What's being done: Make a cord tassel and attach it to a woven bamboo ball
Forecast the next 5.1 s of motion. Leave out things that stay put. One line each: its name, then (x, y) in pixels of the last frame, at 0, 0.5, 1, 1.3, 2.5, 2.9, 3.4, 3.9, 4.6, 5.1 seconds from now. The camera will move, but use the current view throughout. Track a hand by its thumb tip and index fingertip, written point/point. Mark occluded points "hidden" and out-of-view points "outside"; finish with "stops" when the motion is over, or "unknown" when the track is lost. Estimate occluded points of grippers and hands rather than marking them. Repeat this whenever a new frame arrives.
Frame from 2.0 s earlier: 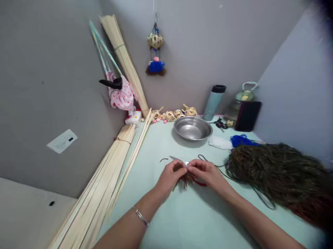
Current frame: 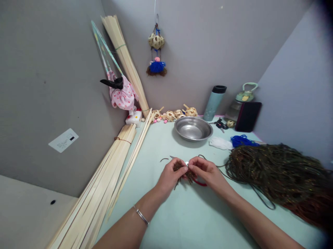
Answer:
left hand: (191, 167)/(186, 168) (186, 163)/(182, 165) (191, 167)/(187, 169) (190, 166)/(186, 168) (189, 166)/(185, 166) (194, 174)/(189, 168) (191, 168)/(187, 168) (189, 169)/(186, 168) (189, 166)/(184, 164) (193, 170)/(186, 165)
right hand: (188, 164)/(189, 169) (185, 168)/(189, 172) (188, 163)/(192, 174) (187, 165)/(190, 170) (188, 166)/(190, 170) (189, 165)/(190, 169) (188, 165)/(190, 169) (187, 166)/(189, 170) (188, 164)/(191, 168) (192, 159)/(194, 165)

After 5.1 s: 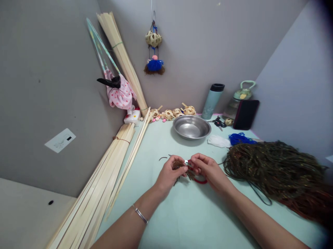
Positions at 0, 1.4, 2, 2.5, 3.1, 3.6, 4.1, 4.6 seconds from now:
left hand: (191, 168)/(185, 164) (185, 163)/(183, 165) (186, 164)/(184, 166) (187, 163)/(185, 166) (189, 167)/(185, 162) (188, 166)/(186, 161) (185, 161)/(182, 164) (184, 161)/(182, 164)
right hand: (191, 157)/(192, 163) (186, 165)/(188, 168) (187, 162)/(188, 166) (185, 164)/(189, 168) (187, 162)/(190, 164) (190, 159)/(190, 160) (187, 162)/(189, 167) (185, 165)/(187, 165)

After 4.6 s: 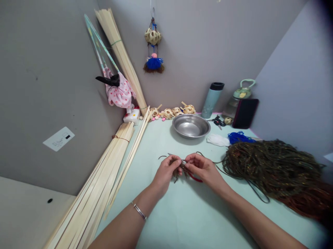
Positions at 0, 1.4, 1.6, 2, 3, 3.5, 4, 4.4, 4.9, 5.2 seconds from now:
left hand: (183, 160)/(181, 162) (185, 164)/(183, 164) (186, 167)/(184, 167) (186, 164)/(183, 166) (186, 165)/(184, 166) (187, 167)/(185, 167) (184, 164)/(182, 164) (184, 162)/(182, 163) (186, 164)/(183, 164) (188, 165)/(185, 166)

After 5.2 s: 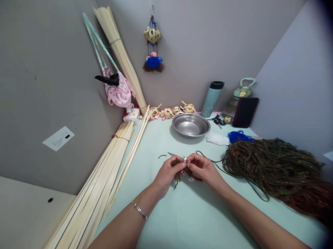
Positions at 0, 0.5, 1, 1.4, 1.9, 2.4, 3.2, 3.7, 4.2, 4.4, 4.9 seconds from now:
left hand: (187, 164)/(185, 165) (185, 159)/(181, 162) (190, 166)/(186, 163) (184, 159)/(182, 160) (184, 160)/(181, 162) (183, 159)/(180, 160) (185, 161)/(183, 163) stops

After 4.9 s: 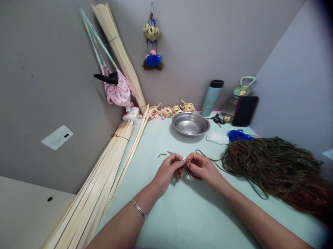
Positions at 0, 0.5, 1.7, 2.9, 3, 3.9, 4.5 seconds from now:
right hand: (186, 165)/(188, 166) (185, 164)/(189, 165) (183, 162)/(187, 166) (185, 161)/(187, 163) stops

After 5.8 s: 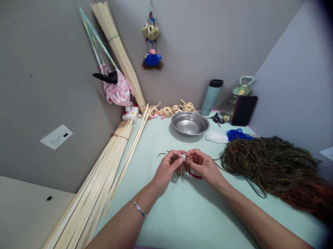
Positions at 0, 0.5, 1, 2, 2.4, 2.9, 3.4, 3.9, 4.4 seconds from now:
left hand: (184, 158)/(182, 160) (189, 166)/(185, 162) (184, 162)/(182, 158) (181, 155)/(180, 154) (183, 159)/(180, 158) (183, 156)/(183, 160) (182, 157)/(180, 159) (186, 161)/(183, 161) (187, 162)/(184, 163)
right hand: (184, 161)/(187, 158) (185, 159)/(187, 157) (188, 154)/(187, 156) (185, 158)/(186, 159) (187, 158)/(185, 154) (186, 158)/(188, 161) (184, 157)/(186, 162) (185, 157)/(188, 165) (184, 161)/(186, 158)

